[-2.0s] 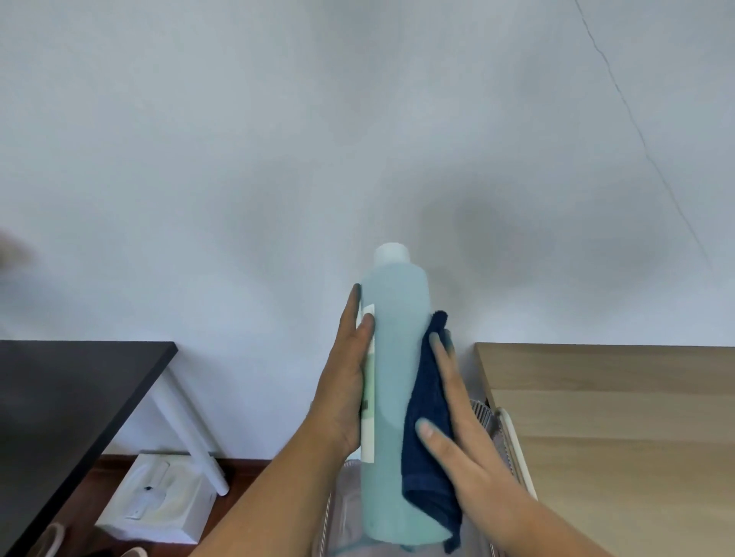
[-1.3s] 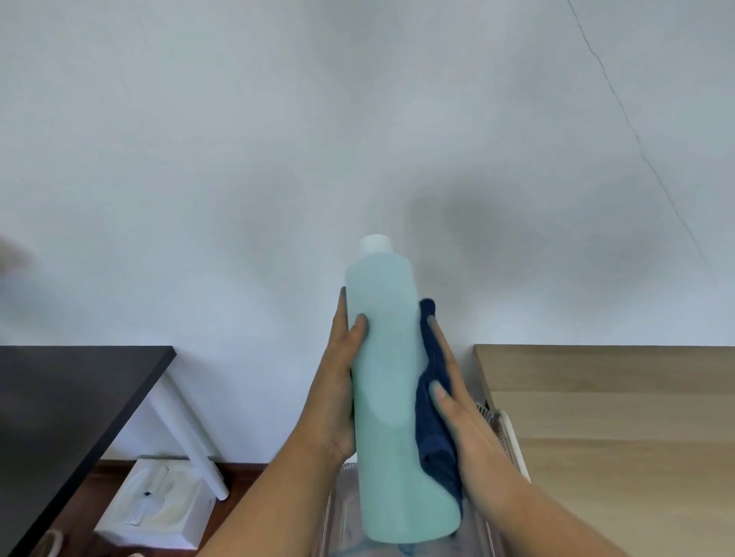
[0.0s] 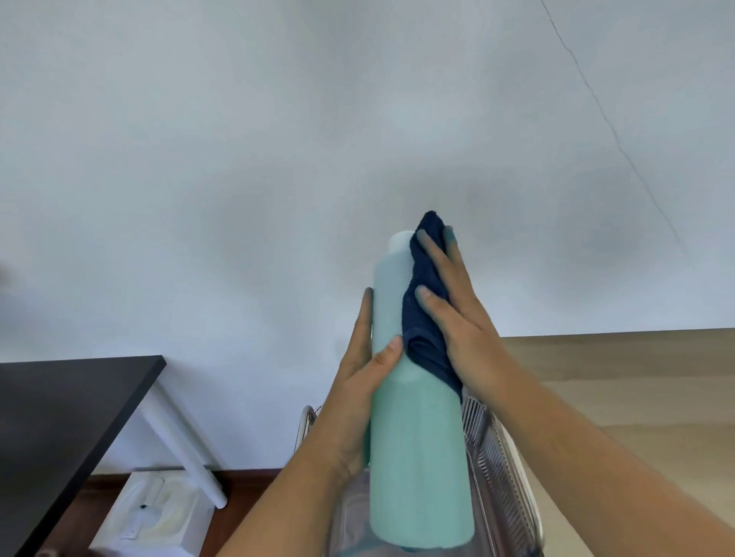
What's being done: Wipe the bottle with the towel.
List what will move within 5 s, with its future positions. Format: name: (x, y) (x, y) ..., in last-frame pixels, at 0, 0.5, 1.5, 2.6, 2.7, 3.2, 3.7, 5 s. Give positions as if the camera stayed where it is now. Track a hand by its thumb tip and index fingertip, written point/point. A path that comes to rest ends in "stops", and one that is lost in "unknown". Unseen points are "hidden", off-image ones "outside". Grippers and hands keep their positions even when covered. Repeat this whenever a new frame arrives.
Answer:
light blue-green plastic bottle: (411, 390) (386, 357) (392, 342) (402, 341) (390, 326) (400, 338) (360, 302) (358, 228)
dark blue towel: (425, 308) (421, 374) (405, 324) (429, 290) (430, 329) (415, 277) (389, 326) (428, 320)
left hand: (412, 339)/(383, 285) (369, 299)/(358, 253) (384, 301)/(369, 255) (388, 315)/(370, 261) (377, 304)/(361, 254) (389, 309)/(376, 265) (356, 273)/(331, 234) (344, 201)/(325, 168)
right hand: (414, 288)/(417, 230) (404, 362)/(415, 285) (381, 326)/(414, 236) (414, 273)/(421, 212) (406, 323)/(405, 258) (401, 269)/(403, 206) (368, 306)/(370, 231) (381, 330)/(404, 231)

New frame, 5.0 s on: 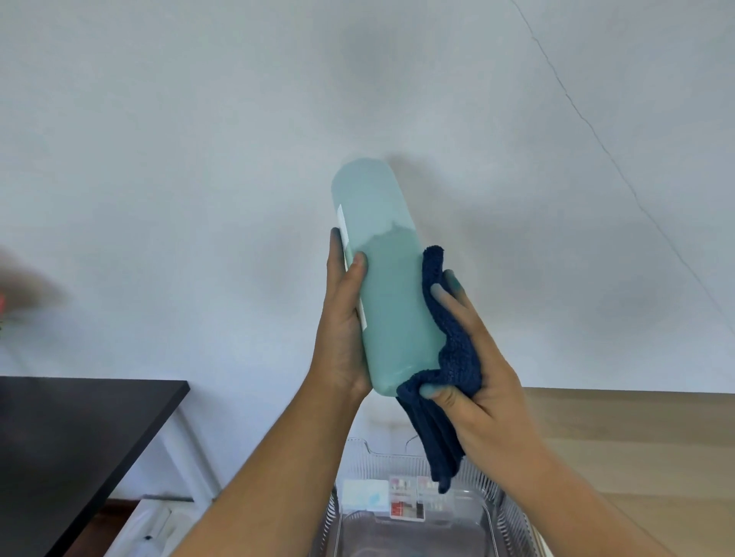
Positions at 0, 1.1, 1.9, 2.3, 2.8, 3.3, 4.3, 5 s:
light blue-green plastic bottle: (386, 278) (402, 279) (408, 273) (402, 266) (404, 269) (401, 263) (413, 278) (407, 275)
dark blue towel: (448, 370) (466, 375) (474, 374) (467, 352) (477, 372) (476, 349) (461, 361) (481, 372)
left hand: (375, 255)/(359, 223) (394, 250)/(404, 245) (404, 262)/(410, 248) (421, 249)/(402, 220) (406, 248)/(397, 225) (404, 243)/(402, 228) (419, 250)/(385, 216) (399, 243)/(402, 230)
right hand: (404, 376)/(429, 287) (456, 344)/(454, 283) (440, 371)/(455, 294) (432, 377)/(438, 299) (439, 373)/(453, 287) (445, 360)/(442, 284) (427, 390)/(431, 311) (421, 395)/(458, 291)

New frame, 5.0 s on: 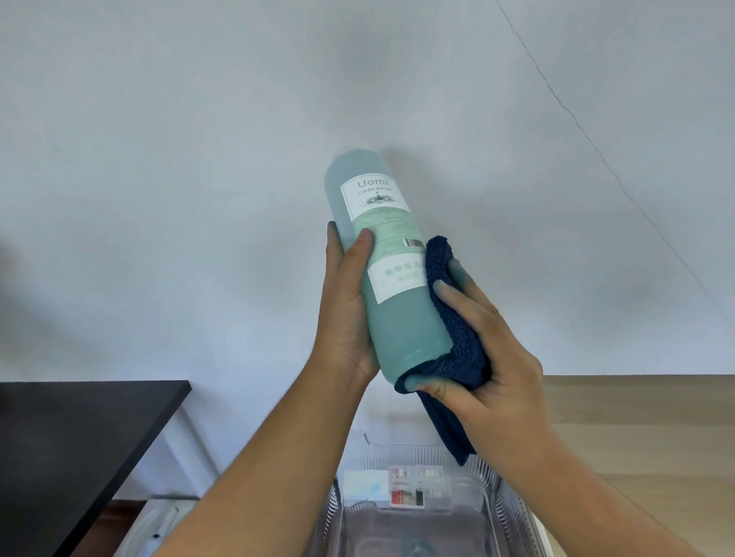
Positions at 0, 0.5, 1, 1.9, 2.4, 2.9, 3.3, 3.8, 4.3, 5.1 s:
light blue-green plastic bottle: (390, 266) (391, 277) (383, 266) (407, 289) (399, 285) (388, 278) (379, 282) (359, 285) (400, 375) (360, 475)
dark blue towel: (457, 354) (453, 364) (466, 367) (461, 351) (453, 351) (460, 382) (458, 403) (442, 430) (458, 463) outside
left hand: (380, 235)/(385, 223) (381, 240)/(398, 247) (357, 234)/(372, 229) (403, 264)/(386, 228) (393, 260)/(402, 237) (380, 252)/(392, 251) (360, 259)/(387, 254) (375, 281)/(338, 244) (425, 387)/(386, 335) (380, 495)/(347, 448)
right hand: (401, 378)/(434, 279) (454, 333)/(432, 283) (498, 327)/(473, 267) (448, 337)/(429, 277) (429, 373)/(412, 306) (476, 340)/(442, 290) (480, 331)/(451, 310) (453, 369)/(428, 335) (436, 406)/(424, 369) (467, 518)/(448, 506)

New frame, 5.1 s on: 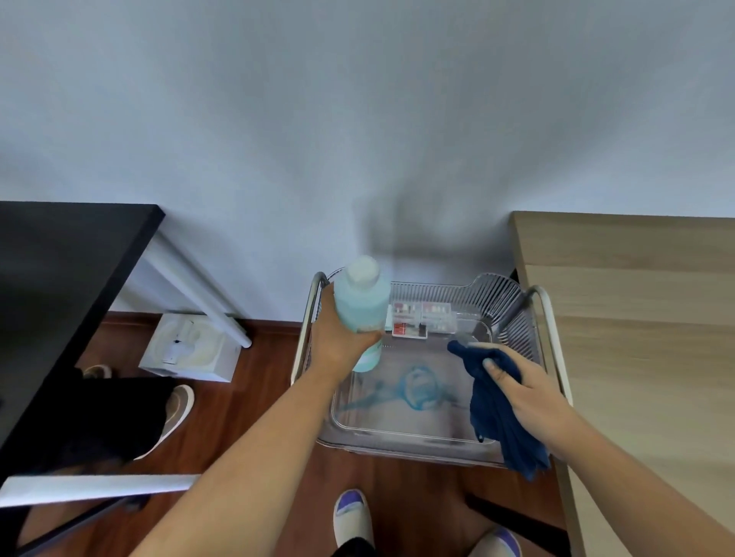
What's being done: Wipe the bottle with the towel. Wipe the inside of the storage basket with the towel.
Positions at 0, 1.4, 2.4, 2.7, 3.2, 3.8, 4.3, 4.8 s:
dark blue towel: (496, 408) (450, 382) (453, 385) (457, 389) (386, 394) (353, 412) (434, 427) (364, 413)
left hand: (386, 333)/(349, 287) (318, 308)/(318, 293) (315, 310)/(318, 297) (315, 310)/(317, 297) (312, 307)/(315, 292) (315, 304)/(316, 284) (313, 309)/(314, 287) (314, 311)/(316, 288)
right hand: (483, 361)/(464, 350) (456, 394)/(455, 364) (467, 385)/(454, 364) (458, 396)/(458, 371) (385, 407)/(383, 371) (373, 420)/(352, 415) (447, 429)/(422, 429) (380, 420)/(358, 406)

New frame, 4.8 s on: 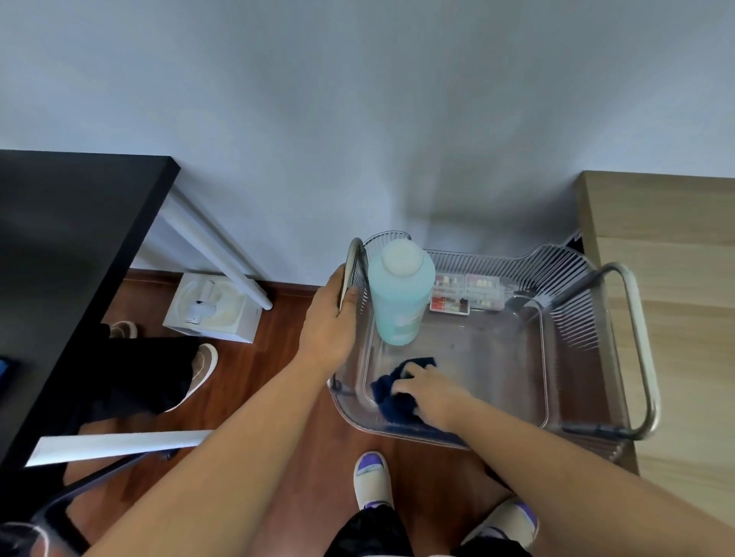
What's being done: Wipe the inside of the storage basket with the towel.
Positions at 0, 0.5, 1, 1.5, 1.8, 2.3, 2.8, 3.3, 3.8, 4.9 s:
dark blue towel: (399, 394) (467, 412) (410, 390) (451, 360) (515, 347) (429, 391) (522, 360) (416, 408) (474, 395) (446, 405)
right hand: (416, 402)/(392, 385) (478, 419)/(452, 402) (429, 397)/(400, 379) (462, 364)/(438, 345) (536, 369)/(513, 336) (441, 402)/(427, 383) (535, 384)/(519, 349) (433, 412)/(420, 399) (487, 395)/(470, 372) (466, 413)/(439, 401)

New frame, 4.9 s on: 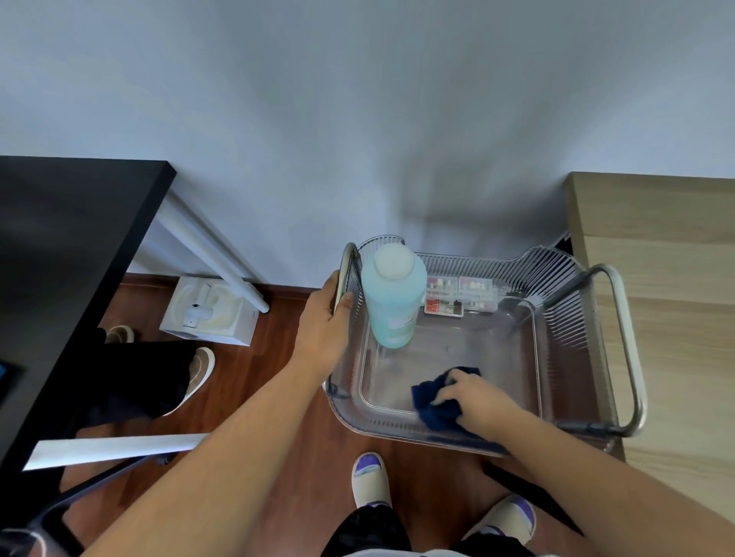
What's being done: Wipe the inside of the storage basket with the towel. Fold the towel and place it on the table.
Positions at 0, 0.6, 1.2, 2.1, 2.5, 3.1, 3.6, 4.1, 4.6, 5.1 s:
dark blue towel: (440, 402) (479, 349) (427, 402) (571, 435) outside outside outside outside outside outside
left hand: (347, 291)/(352, 266) (346, 292)/(358, 265) (345, 292)/(347, 266) (552, 408)/(550, 366) outside outside outside (706, 480)/(696, 468) outside outside
right hand: (459, 409)/(433, 399) (500, 366)/(477, 341) (442, 411)/(428, 390) (572, 428)/(544, 399) outside outside outside outside outside outside

